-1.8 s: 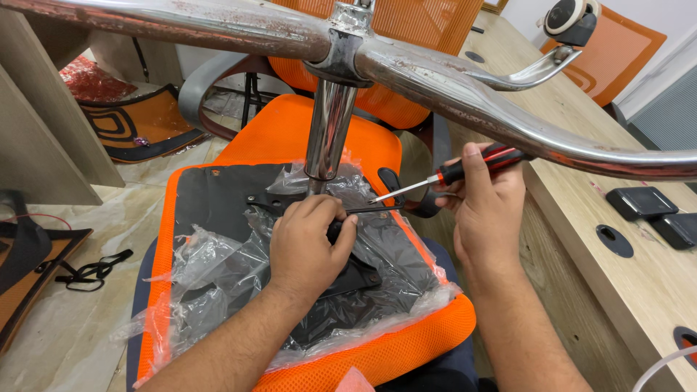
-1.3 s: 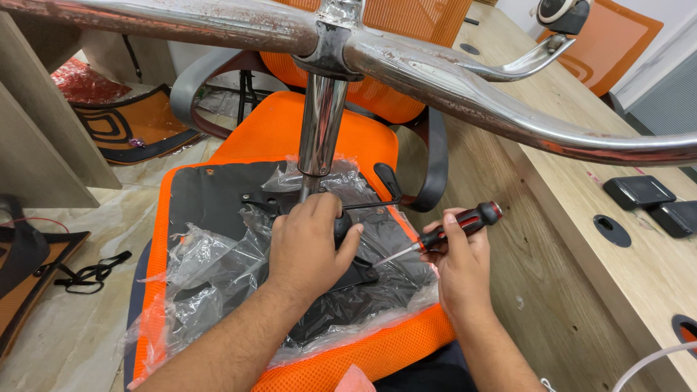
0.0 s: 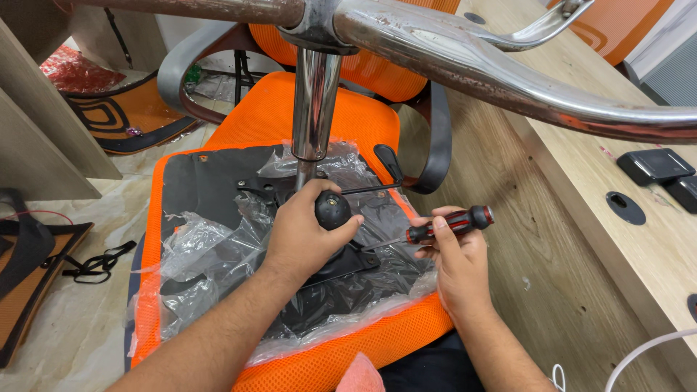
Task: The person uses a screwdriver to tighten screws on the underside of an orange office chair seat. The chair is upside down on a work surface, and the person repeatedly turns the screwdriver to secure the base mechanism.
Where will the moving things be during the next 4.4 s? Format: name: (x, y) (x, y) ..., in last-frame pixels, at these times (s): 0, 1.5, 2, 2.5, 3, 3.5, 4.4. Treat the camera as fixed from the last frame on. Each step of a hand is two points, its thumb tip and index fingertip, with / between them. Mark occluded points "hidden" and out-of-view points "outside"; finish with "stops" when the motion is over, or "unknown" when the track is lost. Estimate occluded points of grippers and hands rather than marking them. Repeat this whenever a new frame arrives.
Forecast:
red and black screwdriver: (427, 232) (412, 233) (406, 238) (416, 236) stops
left hand: (358, 221)/(336, 193) (346, 205)/(329, 195) (363, 256)/(360, 245) (358, 249)/(355, 239) (350, 257)/(345, 242) stops
right hand: (441, 220)/(437, 212) (411, 232)/(416, 218) (412, 233)/(417, 224) (424, 228)/(428, 220) (420, 238)/(423, 215) (414, 234)/(421, 219) (416, 230)/(420, 219)

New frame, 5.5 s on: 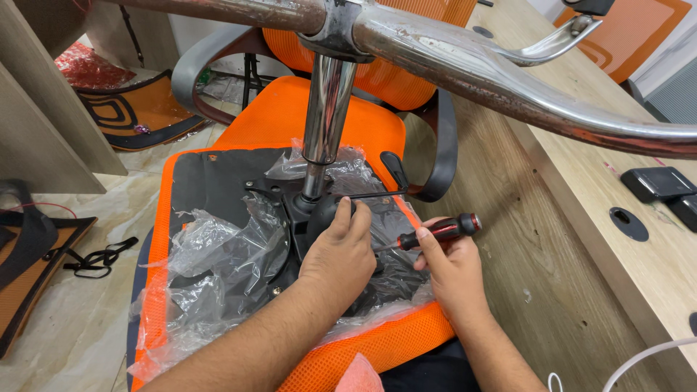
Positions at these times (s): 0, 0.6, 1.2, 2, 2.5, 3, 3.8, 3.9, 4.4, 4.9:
red and black screwdriver: (417, 238) (416, 238) (416, 237) (416, 237) (416, 237) (418, 240) (416, 239) (417, 238) (436, 248) (426, 252)
left hand: (352, 260)/(350, 237) (350, 263)/(347, 245) (353, 261)/(350, 243) (355, 259)/(350, 244) (355, 260)/(351, 244) (354, 260)/(351, 244) (352, 260)/(350, 244) (355, 259)/(351, 244) (366, 272)/(364, 265) (367, 273)/(365, 265)
right hand: (421, 232)/(421, 226) (425, 240)/(428, 220) (426, 229)/(429, 221) (426, 231)/(427, 217) (423, 237)/(428, 219) (425, 231)/(429, 220) (427, 231)/(426, 220) (426, 236)/(429, 222) (453, 231)/(451, 223) (442, 242)/(440, 224)

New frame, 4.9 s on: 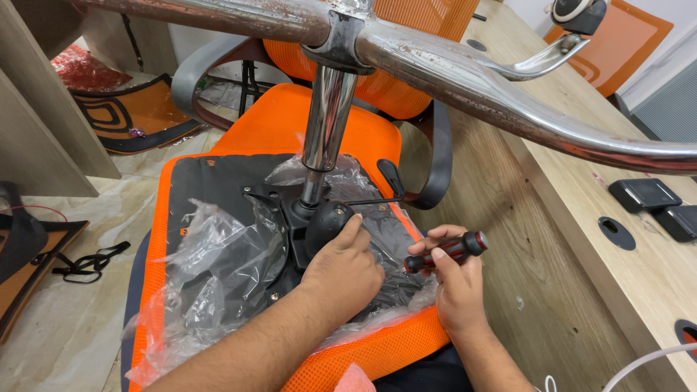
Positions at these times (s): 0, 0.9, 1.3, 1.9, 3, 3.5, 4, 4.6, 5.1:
right hand: (438, 251)/(436, 233) (441, 258)/(449, 235) (439, 262)/(444, 239) (435, 261)/(442, 252) (440, 272)/(447, 242) (435, 266)/(442, 244) (438, 257)/(443, 247) (438, 263)/(446, 243) (441, 256)/(444, 244)

